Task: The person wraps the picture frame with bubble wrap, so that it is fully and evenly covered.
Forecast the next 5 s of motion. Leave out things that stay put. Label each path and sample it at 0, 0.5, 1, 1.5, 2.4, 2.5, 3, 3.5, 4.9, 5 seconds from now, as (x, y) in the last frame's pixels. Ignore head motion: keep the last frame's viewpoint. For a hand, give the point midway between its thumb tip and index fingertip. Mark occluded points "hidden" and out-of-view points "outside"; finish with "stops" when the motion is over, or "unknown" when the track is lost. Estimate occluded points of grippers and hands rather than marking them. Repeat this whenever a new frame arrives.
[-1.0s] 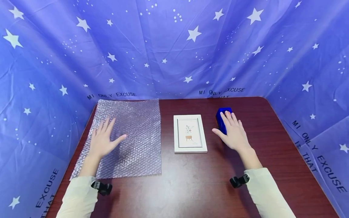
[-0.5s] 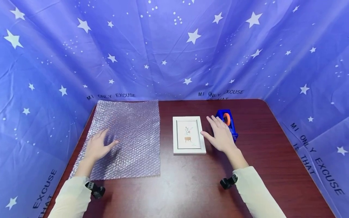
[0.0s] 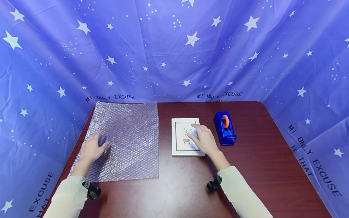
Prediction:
left hand: (106, 137) (96, 138) (88, 139) (85, 142) (86, 140) (87, 139) (90, 136) (91, 135) (110, 129) (116, 129)
right hand: (192, 130) (180, 130) (168, 131) (160, 133) (158, 137) (158, 138) (160, 141) (160, 142) (177, 136) (180, 135)

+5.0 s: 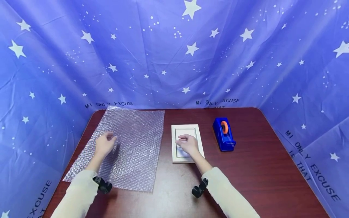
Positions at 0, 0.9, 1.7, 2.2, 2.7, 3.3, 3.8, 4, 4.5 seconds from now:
left hand: (115, 135) (148, 138) (163, 138) (172, 139) (175, 141) (175, 142) (176, 142) (175, 141) (174, 139)
right hand: (180, 140) (203, 139) (205, 140) (205, 142) (204, 143) (203, 144) (202, 145) (202, 144) (203, 142)

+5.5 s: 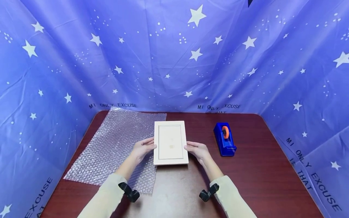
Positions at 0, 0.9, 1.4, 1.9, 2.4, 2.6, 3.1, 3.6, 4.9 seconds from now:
white picture frame: (170, 142) (147, 140) (132, 142) (127, 142) stops
left hand: (157, 142) (132, 142) (116, 145) (112, 145) (112, 145) (112, 145) (113, 146) stops
right hand: (188, 146) (164, 142) (150, 143) (144, 142) stops

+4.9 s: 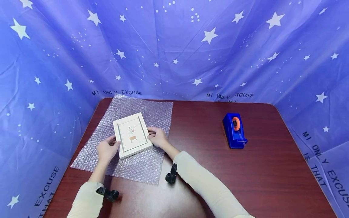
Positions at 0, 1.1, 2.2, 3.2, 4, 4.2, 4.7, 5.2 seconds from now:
clear bubble wrap sheet: (134, 137) (134, 137) (138, 138) (141, 139) (149, 138) (151, 137) (156, 136) (156, 136)
white picture frame: (133, 134) (133, 134) (138, 135) (142, 136) (149, 135) (151, 134) (156, 133) (156, 133)
left hand: (117, 139) (116, 142) (122, 142) (125, 141) (132, 140) (135, 140) (140, 138) (140, 138)
right hand: (149, 132) (152, 135) (157, 137) (161, 138) (169, 137) (171, 137) (176, 137) unknown

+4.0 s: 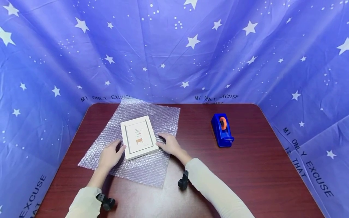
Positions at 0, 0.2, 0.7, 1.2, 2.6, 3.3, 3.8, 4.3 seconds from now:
clear bubble wrap sheet: (139, 140) (142, 139) (146, 138) stops
white picture frame: (139, 137) (142, 136) (146, 135) stops
left hand: (123, 143) (125, 142) (130, 141) (130, 141) (133, 143) stops

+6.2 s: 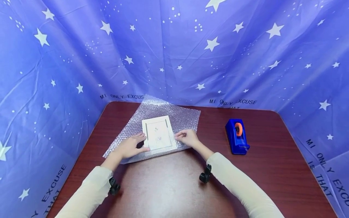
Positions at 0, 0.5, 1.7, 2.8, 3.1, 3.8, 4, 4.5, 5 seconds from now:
right hand: (178, 139) (178, 139) (173, 139) (169, 140) stops

